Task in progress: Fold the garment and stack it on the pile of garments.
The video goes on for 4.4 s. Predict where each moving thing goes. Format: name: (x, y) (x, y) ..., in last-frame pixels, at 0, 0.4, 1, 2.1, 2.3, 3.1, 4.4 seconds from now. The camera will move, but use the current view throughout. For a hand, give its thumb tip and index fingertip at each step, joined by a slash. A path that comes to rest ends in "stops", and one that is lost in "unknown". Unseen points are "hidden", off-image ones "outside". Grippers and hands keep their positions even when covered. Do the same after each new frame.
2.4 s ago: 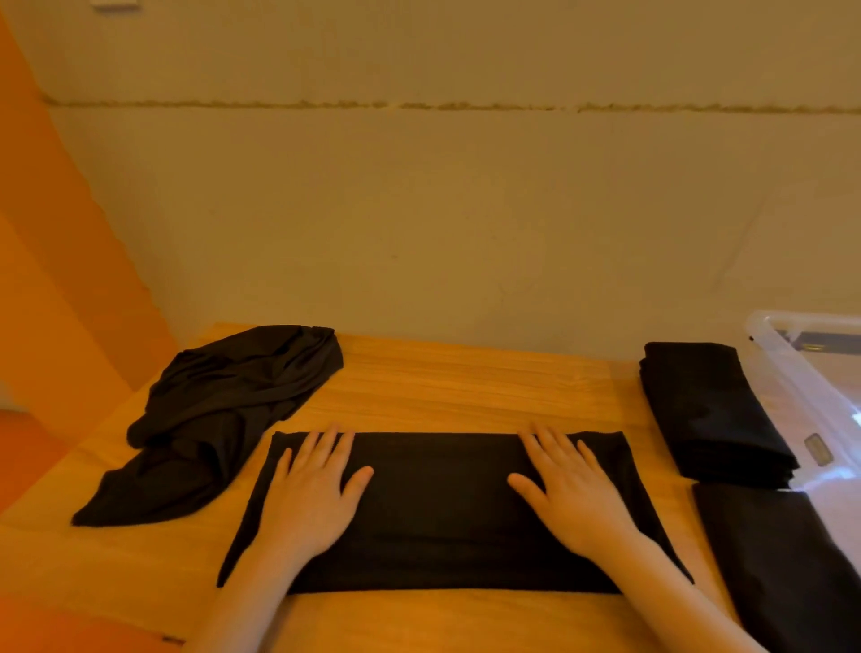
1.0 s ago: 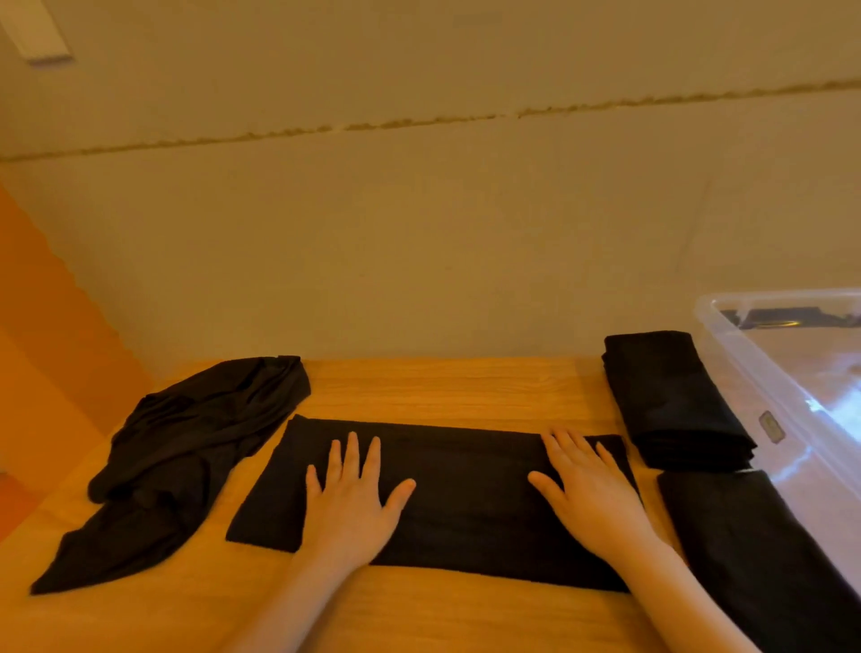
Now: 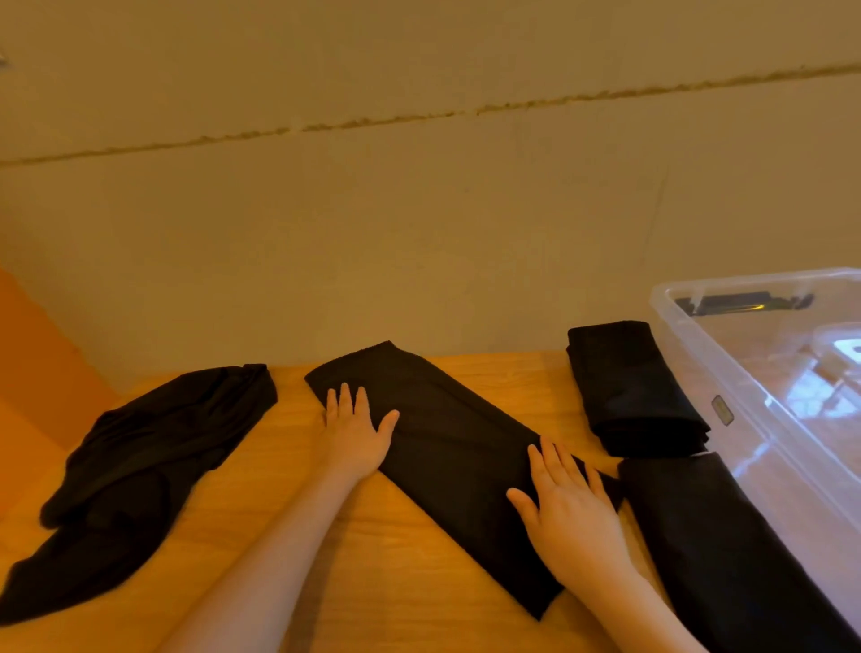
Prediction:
black garment: (455, 458) (468, 467) (464, 483) (480, 572) (492, 640) (473, 548) (469, 511)
left hand: (392, 407)/(357, 382) (439, 417)/(391, 387) (435, 488)/(414, 428) outside outside (377, 430)/(403, 438) (415, 427)/(399, 398)
right hand: (509, 480)/(529, 432) (515, 484)/(525, 429) (526, 526)/(523, 452) outside outside (538, 427)/(530, 450) (495, 415)/(497, 388)

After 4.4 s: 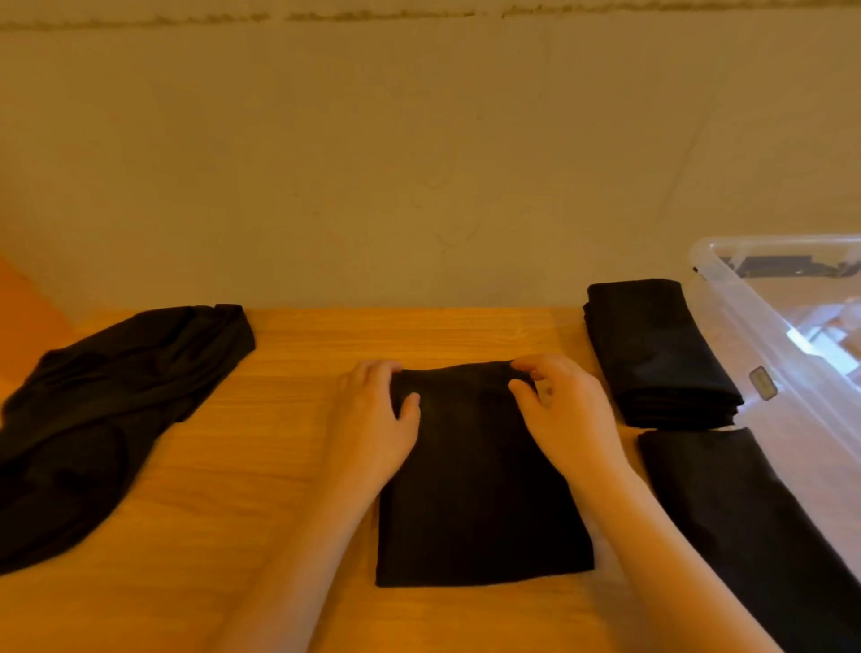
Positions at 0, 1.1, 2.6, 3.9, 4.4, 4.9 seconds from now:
black garment: (474, 478) (479, 501) (460, 462) (449, 507) (457, 521) (581, 477)
left hand: (416, 384)/(398, 350) (464, 557)/(447, 463) (398, 405)/(403, 418) (378, 450)/(344, 430) (406, 457)/(384, 441) (611, 419)/(591, 322)
right hand: (509, 375)/(511, 345) (507, 574)/(500, 474) (514, 431)/(511, 408) (475, 504)/(504, 422) (545, 606)/(498, 452) (609, 525)/(536, 436)

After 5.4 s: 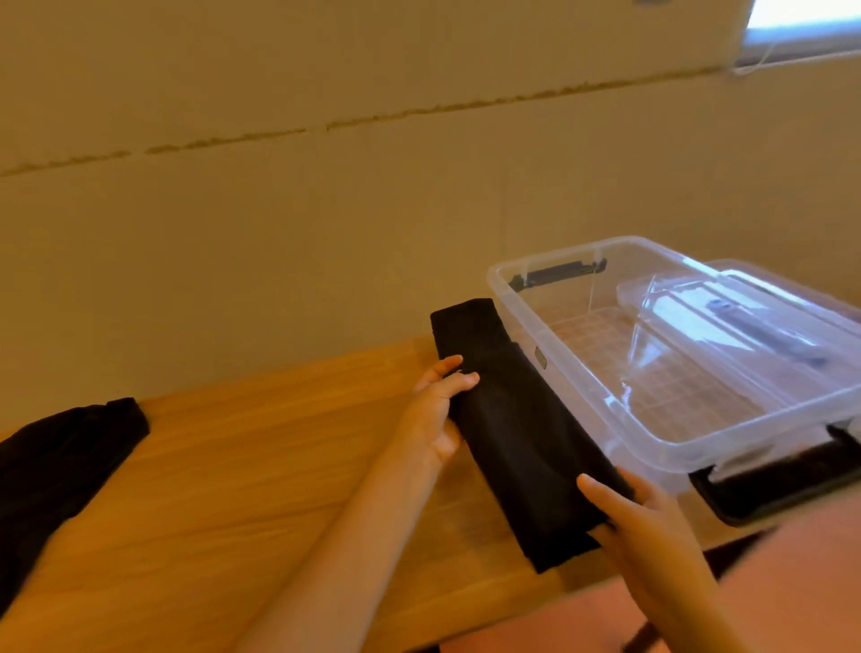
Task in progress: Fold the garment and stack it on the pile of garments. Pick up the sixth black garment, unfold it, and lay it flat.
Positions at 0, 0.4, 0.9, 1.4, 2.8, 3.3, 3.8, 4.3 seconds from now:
black garment: (531, 451) (556, 470) (556, 467) (557, 466) hidden hidden hidden hidden
black sleeveless garment: (54, 464) (54, 464) (54, 464) (54, 464) outside outside (76, 432) (227, 262)
left hand: (481, 378)/(468, 357) (502, 389)/(492, 378) (545, 435)/(534, 392) (547, 441)/(534, 393) outside outside (18, 207)/(56, 223) (77, 61)/(118, 97)
right hand: (561, 485)/(561, 465) (593, 501)/(616, 478) (545, 493)/(538, 479) (559, 529)/(560, 446) (28, 499)/(27, 487) outside outside/(2, 183) (196, 113)/(209, 130)

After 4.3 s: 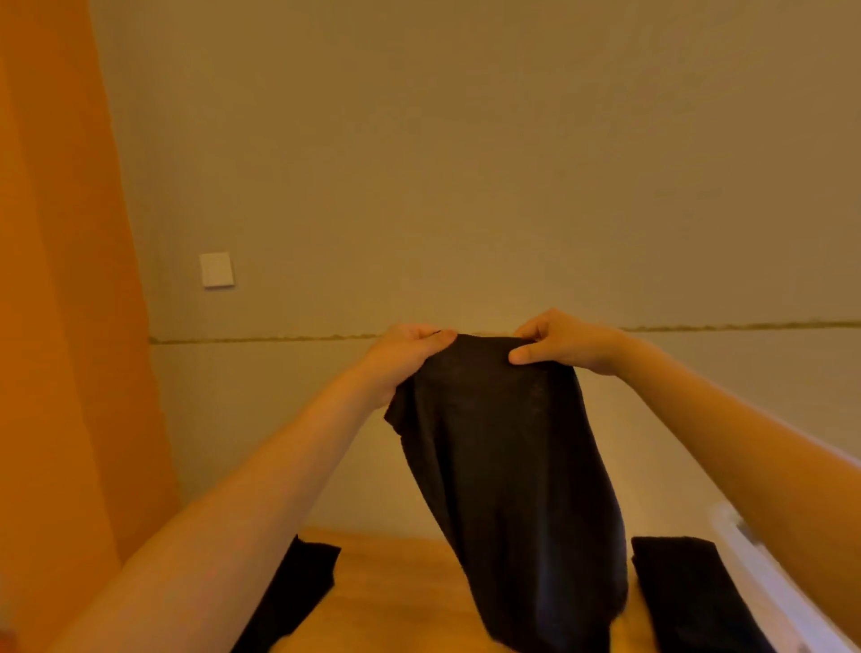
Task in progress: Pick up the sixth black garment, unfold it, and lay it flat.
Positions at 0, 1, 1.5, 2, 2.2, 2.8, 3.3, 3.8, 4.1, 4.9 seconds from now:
black sleeveless garment: (518, 478) (494, 497) (526, 473) (508, 461) (479, 445) (486, 372) (475, 371) (485, 354) (488, 369) (477, 283)
left hand: (457, 332)/(467, 349) (485, 323)/(496, 333) (460, 414)/(479, 420) (393, 384)/(398, 407) (367, 334)/(356, 348) (292, 177)/(296, 185) (257, 162)/(259, 166) (144, 36)/(166, 41) (247, 178)/(258, 184) (252, 122)/(265, 125)
right hand: (503, 358)/(505, 367) (470, 340)/(468, 358) (552, 285)/(539, 292) (602, 266)/(594, 279) (637, 236)/(631, 247) (687, 147)/(679, 152) (719, 126)/(711, 131) outside (724, 140)/(719, 143) (708, 70)/(700, 73)

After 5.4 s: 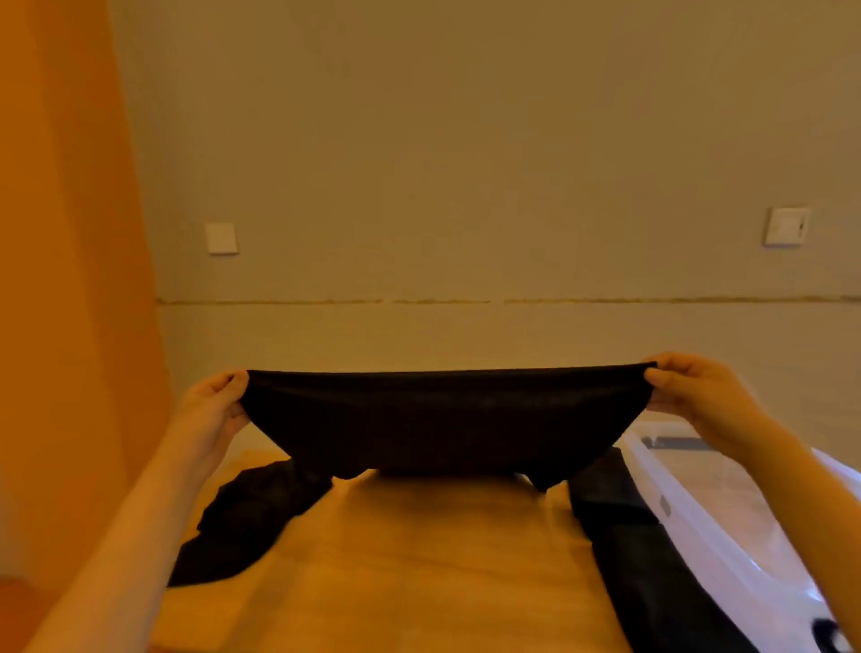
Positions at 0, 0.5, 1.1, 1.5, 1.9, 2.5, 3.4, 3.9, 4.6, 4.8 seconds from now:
black sleeveless garment: (451, 424) (465, 588) (466, 582) (442, 527) (442, 524) (439, 563) (437, 563) (438, 550) (438, 556) (436, 559)
left hand: (247, 373)/(263, 372) (233, 454)/(250, 461) (286, 464)/(299, 469) (320, 435)/(329, 435) (377, 441)/(369, 428) (366, 558)/(357, 522) (341, 479)/(337, 480) (351, 457)/(337, 448) (419, 489)/(409, 467) (422, 494)/(414, 474)
right hand: (643, 379)/(629, 376) (750, 519)/(680, 463) (637, 481)/(622, 473) (564, 429)/(568, 430) (505, 443)/(511, 427) (499, 554)/(518, 533) (538, 482)/(535, 484) (528, 456)/(535, 442) (457, 489)/(468, 465) (447, 496)/(454, 475)

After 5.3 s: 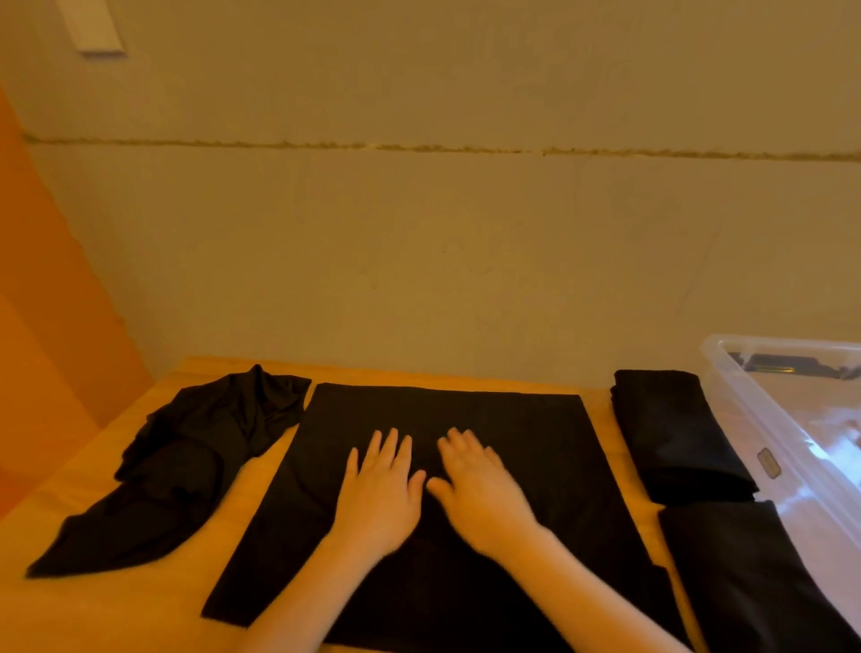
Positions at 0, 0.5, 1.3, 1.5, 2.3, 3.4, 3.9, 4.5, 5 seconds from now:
black sleeveless garment: (444, 505) (448, 518) (453, 546) (446, 554) (423, 573) (420, 573) (423, 573) (435, 612) (450, 610)
left hand: (421, 464)/(405, 424) (307, 521)/(285, 475) (226, 616)/(211, 606) (203, 613)/(198, 609) (175, 634)/(174, 644) (177, 634)/outside (169, 635)/outside outside/(260, 615) (172, 622)/(193, 611)
right hand: (425, 469)/(442, 427) (562, 518)/(582, 473) outside outside outside (655, 630)/(671, 650) (657, 597)/(671, 604) outside/(627, 621) outside

